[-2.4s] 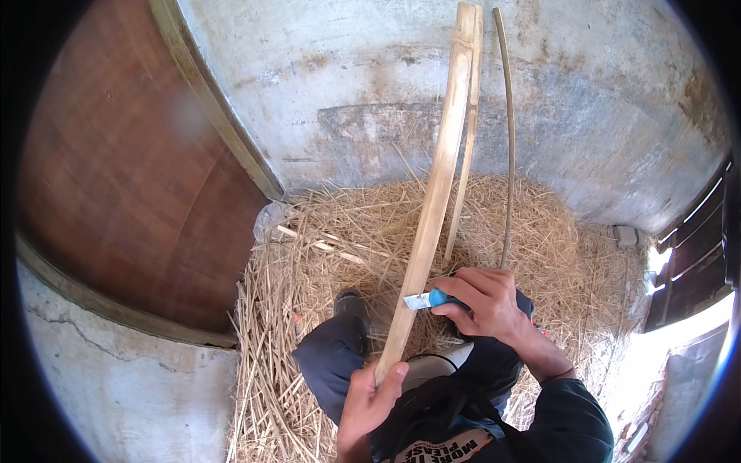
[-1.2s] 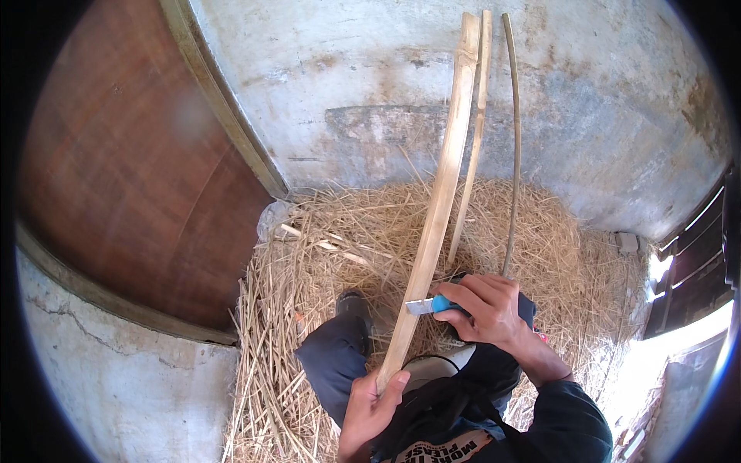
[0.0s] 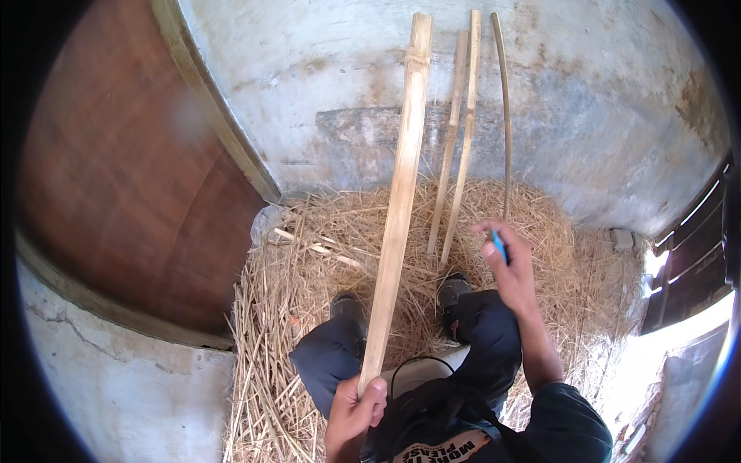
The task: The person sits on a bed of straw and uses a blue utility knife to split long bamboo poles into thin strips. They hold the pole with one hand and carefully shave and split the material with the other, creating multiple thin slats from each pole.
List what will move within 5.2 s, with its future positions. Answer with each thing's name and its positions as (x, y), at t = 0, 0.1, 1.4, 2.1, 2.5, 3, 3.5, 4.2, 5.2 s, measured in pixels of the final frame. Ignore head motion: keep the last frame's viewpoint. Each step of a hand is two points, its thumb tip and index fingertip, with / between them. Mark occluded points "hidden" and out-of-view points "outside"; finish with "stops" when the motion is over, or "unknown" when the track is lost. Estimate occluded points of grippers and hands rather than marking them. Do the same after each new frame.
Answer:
wide split bamboo slat: (399, 211) (403, 208) (443, 208) (432, 205) (435, 205) (424, 210) (429, 227) (422, 241) (407, 265)
blue utility knife: (499, 244) (493, 256) (434, 313) (426, 323) (428, 324) (424, 325) (437, 303) (437, 289) (498, 216)
left hand: (380, 381)/(382, 399) (379, 377)/(383, 393) (403, 348)/(405, 347) (398, 349)/(403, 351) (398, 351)/(403, 360) (393, 359)/(399, 369) (397, 366)/(401, 377) (391, 373)/(395, 385) (377, 377)/(382, 393)
right hand: (483, 241)/(475, 232) (466, 257)/(459, 241) (424, 331)/(435, 299) (418, 338)/(429, 308) (417, 336)/(430, 308) (415, 337)/(427, 313) (426, 316)/(439, 288) (426, 302)/(438, 276) (496, 219)/(489, 223)

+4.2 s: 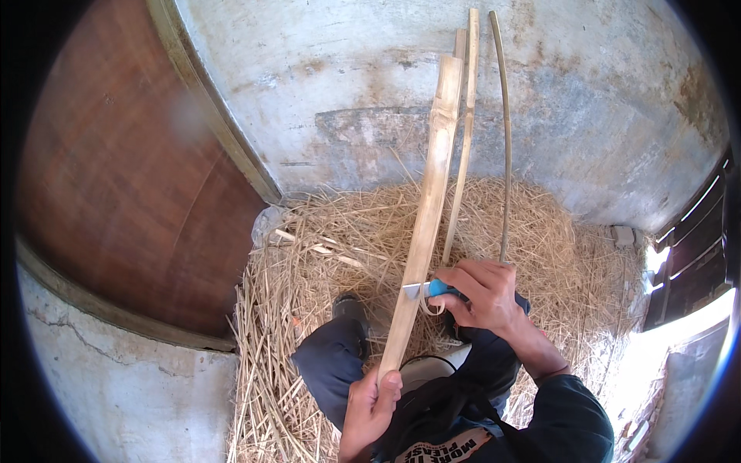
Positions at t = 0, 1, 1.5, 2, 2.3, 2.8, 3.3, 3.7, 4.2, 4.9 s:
wide split bamboo slat: (423, 241) (408, 265) (423, 224) (433, 210) (428, 211) (431, 211) (425, 234) (421, 252) (430, 281) (420, 311)
blue utility knife: (438, 288) (498, 215) (442, 309) (425, 328) (421, 325) (426, 315) (441, 285) (446, 259) (476, 204) (493, 209)
left hand: (393, 373)/(398, 385) (380, 377)/(385, 393) (396, 357)/(400, 364) (406, 354)/(409, 355) (412, 350)/(406, 342) (416, 342)/(399, 345) (411, 356)/(396, 360) (405, 367)/(396, 372) (411, 385)/(401, 389) (393, 396)/(384, 395)
right hand: (427, 301)/(439, 275) (496, 218)/(489, 222) (431, 326)/(441, 299) (418, 342)/(424, 314) (415, 341)/(422, 312) (420, 328)/(430, 301) (433, 298)/(442, 271) (441, 266)/(450, 247) (469, 211)/(476, 200) (544, 158)/(536, 165)

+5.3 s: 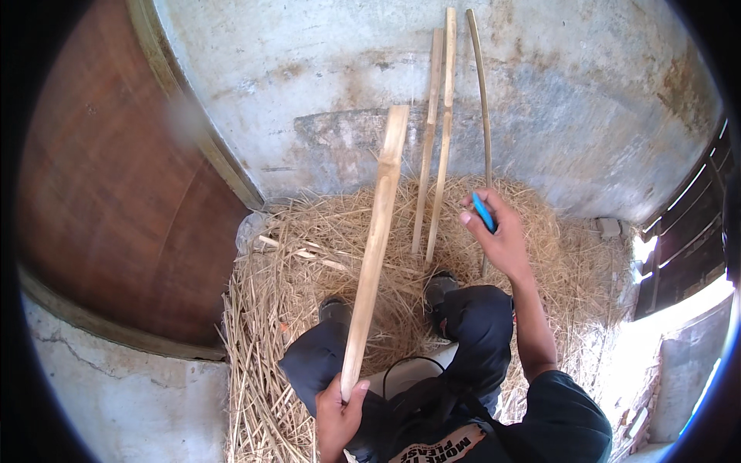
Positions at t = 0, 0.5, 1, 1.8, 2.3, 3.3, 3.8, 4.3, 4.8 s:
wide split bamboo slat: (368, 278) (411, 271) (420, 267) (409, 219) (398, 228) (411, 237) (419, 276) (416, 288) (421, 300)
blue utility knife: (482, 211) (474, 236) (472, 232) (406, 334) (401, 330) (414, 306) (453, 236) (462, 211) hidden
left hand: (365, 382)/(358, 385) (387, 384)/(380, 380) (385, 381)/(387, 379) (382, 355)/(380, 356) (383, 349)/(375, 348) (392, 355)/(382, 358) (396, 373)/(386, 377) (386, 383)/(378, 388) (382, 390)/(388, 399)
right hand: (463, 215)/(466, 207) (445, 247)/(440, 223) (436, 252)/(429, 230) (403, 346)/(398, 319) (399, 343)/(397, 316) (409, 322)/(413, 294) (448, 242)/(451, 226) (453, 219)/(456, 205) (496, 186)/(489, 189)

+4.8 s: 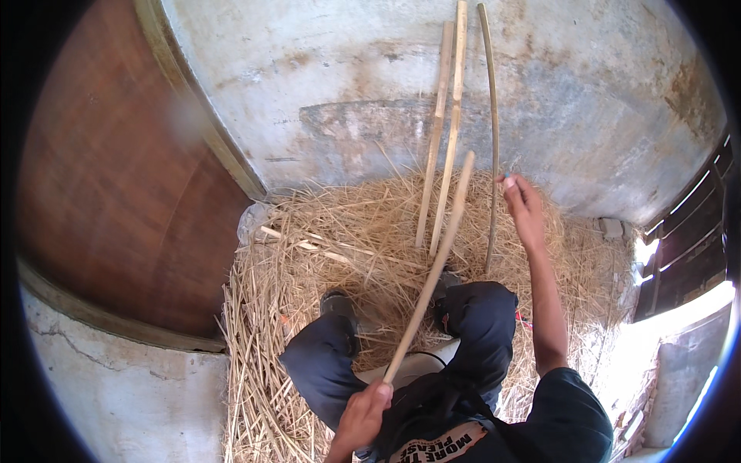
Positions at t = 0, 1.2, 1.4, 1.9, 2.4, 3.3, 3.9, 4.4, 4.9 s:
wide split bamboo slat: (426, 295) (394, 270) (393, 266) (427, 270) (439, 272) (419, 248) (412, 251) (406, 272) (404, 296)
blue utility knife: hidden (539, 216) (497, 230) (477, 257) (474, 251) (415, 320) (410, 317) (434, 277) (468, 202)
left hand: (385, 386)/(390, 394) (365, 357)/(392, 369) (362, 357)/(393, 371) (372, 361)/(400, 392) (404, 361)/(406, 362) (398, 343)/(378, 329) (397, 339)/(381, 329) (388, 359)/(377, 352) (383, 378)/(375, 374)
right hand: (505, 182)/(497, 184) (499, 210)/(500, 205) (470, 234)/(468, 226) (445, 275)/(426, 243) (446, 268)/(427, 244) (409, 334)/(410, 305) (406, 330)/(410, 304) (431, 284)/(438, 265) (461, 209)/(466, 199)

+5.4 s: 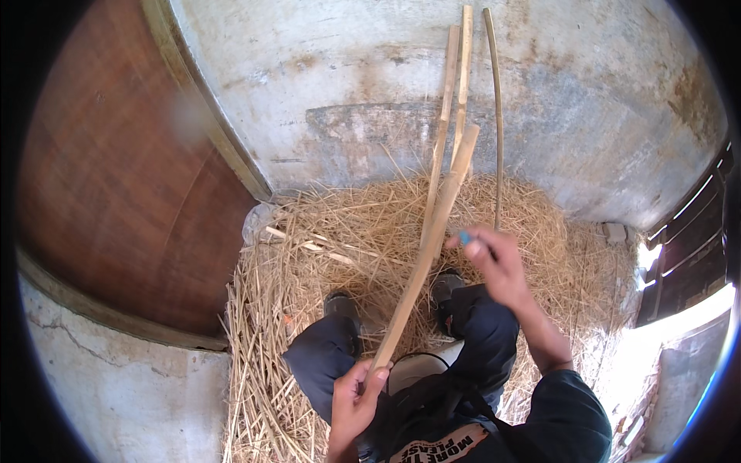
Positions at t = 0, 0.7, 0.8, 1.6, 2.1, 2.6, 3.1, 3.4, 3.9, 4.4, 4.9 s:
wide split bamboo slat: (412, 292) (405, 259) (406, 258) (407, 262) (410, 259) (414, 262) (407, 262) (410, 261) (404, 280) (401, 285) (403, 292)
blue utility knife: (467, 238) (408, 324) (408, 324) (414, 318) (409, 325) (412, 325) (481, 238) (511, 226) (493, 188) (481, 197) (499, 179)
left hand: (383, 369)/(388, 365) (392, 347)/(380, 335) (392, 346)/(380, 334) (397, 348)/(382, 339) (397, 350)/(383, 341) (395, 353)/(384, 347) (380, 352)/(395, 351) (380, 352)/(394, 351) (379, 361)/(380, 359) (378, 366)/(373, 363) (369, 374)/(375, 374)
right hand: (457, 251)/(452, 241) (405, 340)/(406, 313) (405, 339)/(407, 313) (410, 332)/(413, 308) (406, 338)/(408, 310) (418, 320)/(423, 293) (470, 243)/(465, 234) (477, 225)/(479, 201) (461, 184)/(465, 166) (455, 200)/(453, 180) (473, 180)/(468, 184)

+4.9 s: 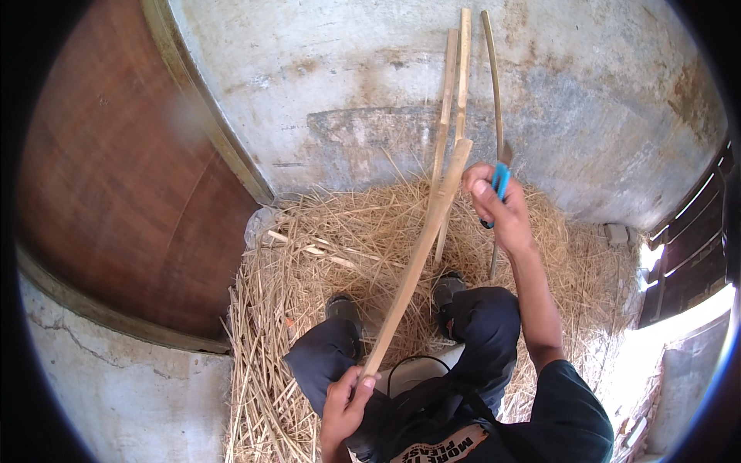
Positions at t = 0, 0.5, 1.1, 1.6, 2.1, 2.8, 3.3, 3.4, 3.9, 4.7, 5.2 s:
wide split bamboo slat: (404, 295) (369, 289) (370, 283) (403, 294) (387, 300) (389, 300) (384, 301) (380, 303) (382, 310) (372, 321) (361, 329)
blue utility knife: (499, 183) (526, 189) (484, 217) (459, 207) (439, 235) (444, 215) (413, 251) (408, 250) (408, 249) (393, 248) (384, 257)
left hand: (369, 377)/(376, 376) (345, 370)/(375, 378) (348, 366)/(391, 382) (367, 388)/(405, 396) (378, 286)/(411, 296) (391, 269)/(402, 279) (398, 276)/(392, 276) (393, 274)/(388, 276) (391, 277)/(387, 282) (376, 285)/(378, 296) (368, 295)/(366, 305)
right hand: (473, 184)/(468, 188) (503, 182)/(500, 186) (459, 210)/(438, 205) (426, 211)/(422, 229) (407, 245)/(395, 255) (415, 226)/(406, 201) (409, 267)/(413, 241) (406, 266)/(411, 242) (404, 262)/(410, 243) (391, 259)/(397, 239) (382, 268)/(389, 247)

